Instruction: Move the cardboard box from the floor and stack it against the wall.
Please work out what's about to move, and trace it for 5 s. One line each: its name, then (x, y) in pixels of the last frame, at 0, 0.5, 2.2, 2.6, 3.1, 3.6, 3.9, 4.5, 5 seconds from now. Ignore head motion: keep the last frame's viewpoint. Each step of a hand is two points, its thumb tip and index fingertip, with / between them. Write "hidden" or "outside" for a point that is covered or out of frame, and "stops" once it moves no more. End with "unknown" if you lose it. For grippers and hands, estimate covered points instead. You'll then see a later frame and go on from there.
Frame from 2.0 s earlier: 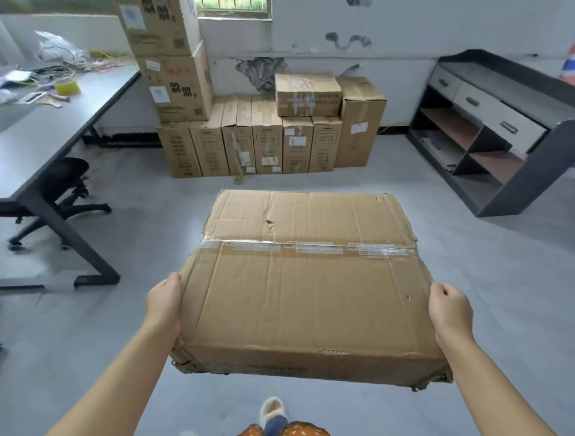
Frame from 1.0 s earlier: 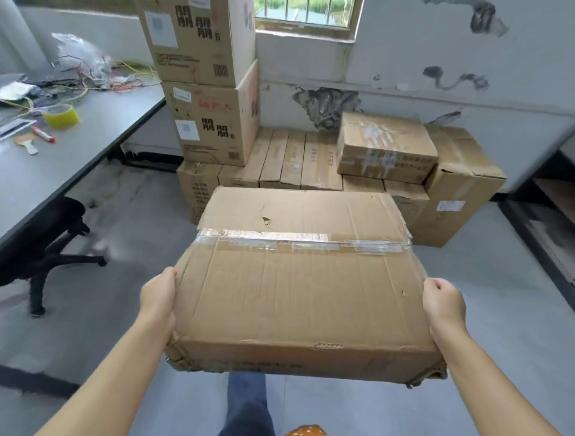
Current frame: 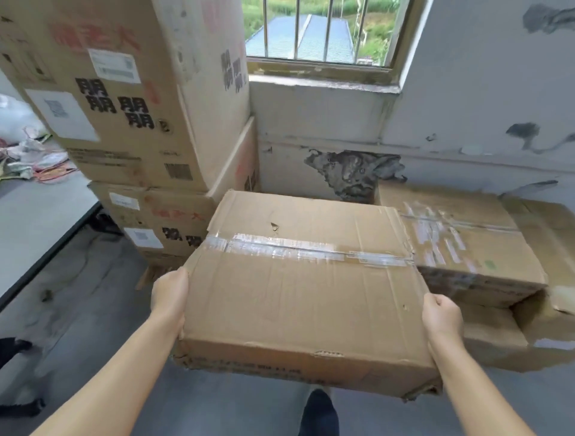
plain cardboard box with small puncture: (305, 280) (315, 188) (303, 179) (319, 206) (318, 213) (316, 212) (316, 212) (316, 212) hidden
left hand: (183, 272)/(186, 284) (229, 187)/(235, 195) (230, 166)/(228, 159) (259, 213)/(252, 209) (262, 224)/(258, 218) (272, 198)/(270, 191) (269, 219)/(272, 205) (291, 225)/(306, 224) outside
right hand: (432, 300)/(421, 307) (397, 205)/(392, 211) (381, 210)/(376, 217) (380, 225)/(386, 223) (374, 237)/(381, 229) (380, 213)/(385, 202) (397, 224)/(402, 214) (381, 349)/(419, 363) unknown

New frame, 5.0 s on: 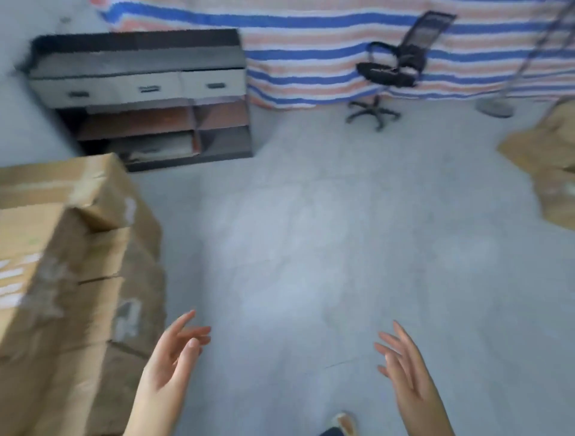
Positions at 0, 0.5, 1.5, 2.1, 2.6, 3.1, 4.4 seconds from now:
left hand: (196, 347)/(201, 313) (467, 251)/(478, 236) outside outside outside outside (573, 199)/(562, 201)
right hand: (395, 369)/(394, 324) outside outside outside outside outside outside

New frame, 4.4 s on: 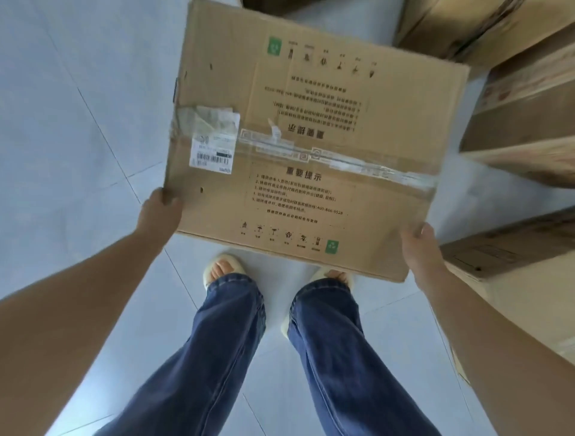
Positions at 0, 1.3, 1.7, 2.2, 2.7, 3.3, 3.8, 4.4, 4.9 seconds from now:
printed cardboard box with shipping label: (310, 148) hidden hidden hidden hidden outside outside outside outside

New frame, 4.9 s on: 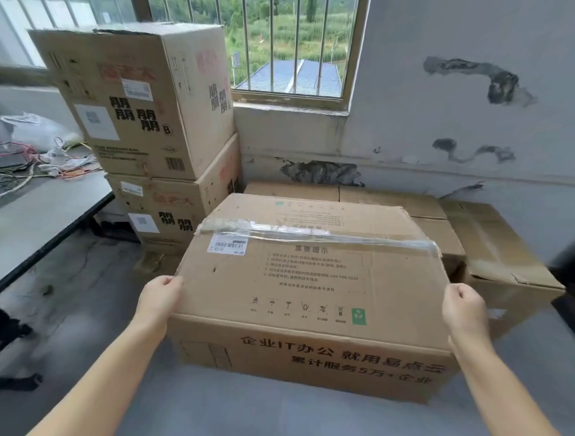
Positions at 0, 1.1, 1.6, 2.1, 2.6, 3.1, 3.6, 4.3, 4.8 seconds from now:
printed cardboard box with shipping label: (310, 286) (292, 211) (295, 207) (296, 208) (296, 208) hidden hidden hidden hidden
left hand: (179, 279)/(187, 283) (226, 178)/(230, 178) (225, 181)/(226, 179) (249, 171)/(252, 159) (336, 256)/(348, 239) outside unknown
right hand: (452, 293)/(445, 302) (352, 184)/(347, 187) (342, 183)/(348, 182) (337, 197)/(349, 195) (414, 401)/(457, 425) unknown

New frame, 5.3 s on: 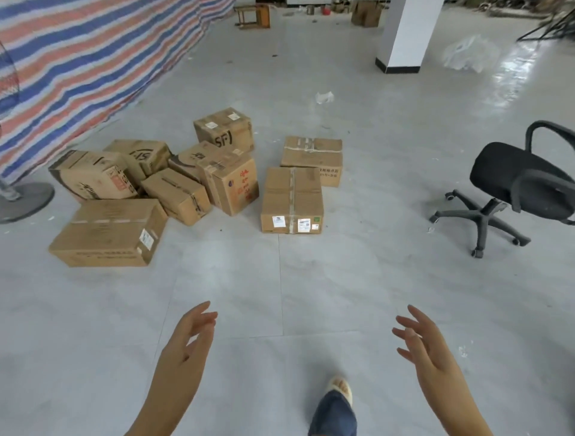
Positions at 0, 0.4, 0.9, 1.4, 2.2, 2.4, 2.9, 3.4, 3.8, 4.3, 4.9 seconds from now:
cardboard box with crossed clear tape: (292, 200) (292, 200) (292, 200) (292, 200) (290, 197) (287, 208) (295, 202) (296, 173) (304, 150) (316, 155) (357, 209)
left hand: (210, 327)/(217, 307) (294, 188)/(295, 180) (294, 103)/(296, 97) (284, 107)/(283, 98) (302, 187)/(297, 193) (307, 209)/(305, 218) (302, 207)/(305, 210) (320, 171)/(323, 175) (346, 136)/(348, 135) (383, 136)/(387, 129) (466, 174)/(471, 163)
right hand: (407, 328)/(407, 309) (413, 177)/(410, 176) (381, 89)/(381, 95) (339, 85)/(336, 81) (309, 157)/(306, 159) (307, 170)/(303, 168) (300, 157)/(303, 159) (299, 118)/(301, 120) (304, 90)/(306, 93) (305, 88)/(309, 92) (313, 129)/(322, 122)

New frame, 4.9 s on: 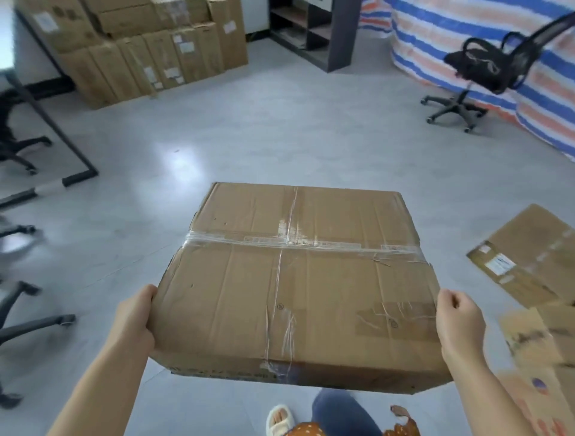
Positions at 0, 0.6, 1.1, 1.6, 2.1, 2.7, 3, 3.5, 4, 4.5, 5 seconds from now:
cardboard box with crossed clear tape: (298, 280) (288, 164) (237, 121) (231, 87) (233, 53) (208, 26) (206, 21) outside outside outside outside
left hand: (160, 295)/(151, 300) (194, 165)/(193, 163) (153, 109)/(150, 104) (158, 66)/(157, 62) (176, 38)/(176, 38) (154, 4)/(153, 4) outside outside outside outside outside
right hand: (445, 294)/(448, 312) (387, 129)/(385, 134) (305, 79)/(304, 79) (285, 50)/(283, 49) (277, 11)/(275, 9) outside outside outside outside outside outside

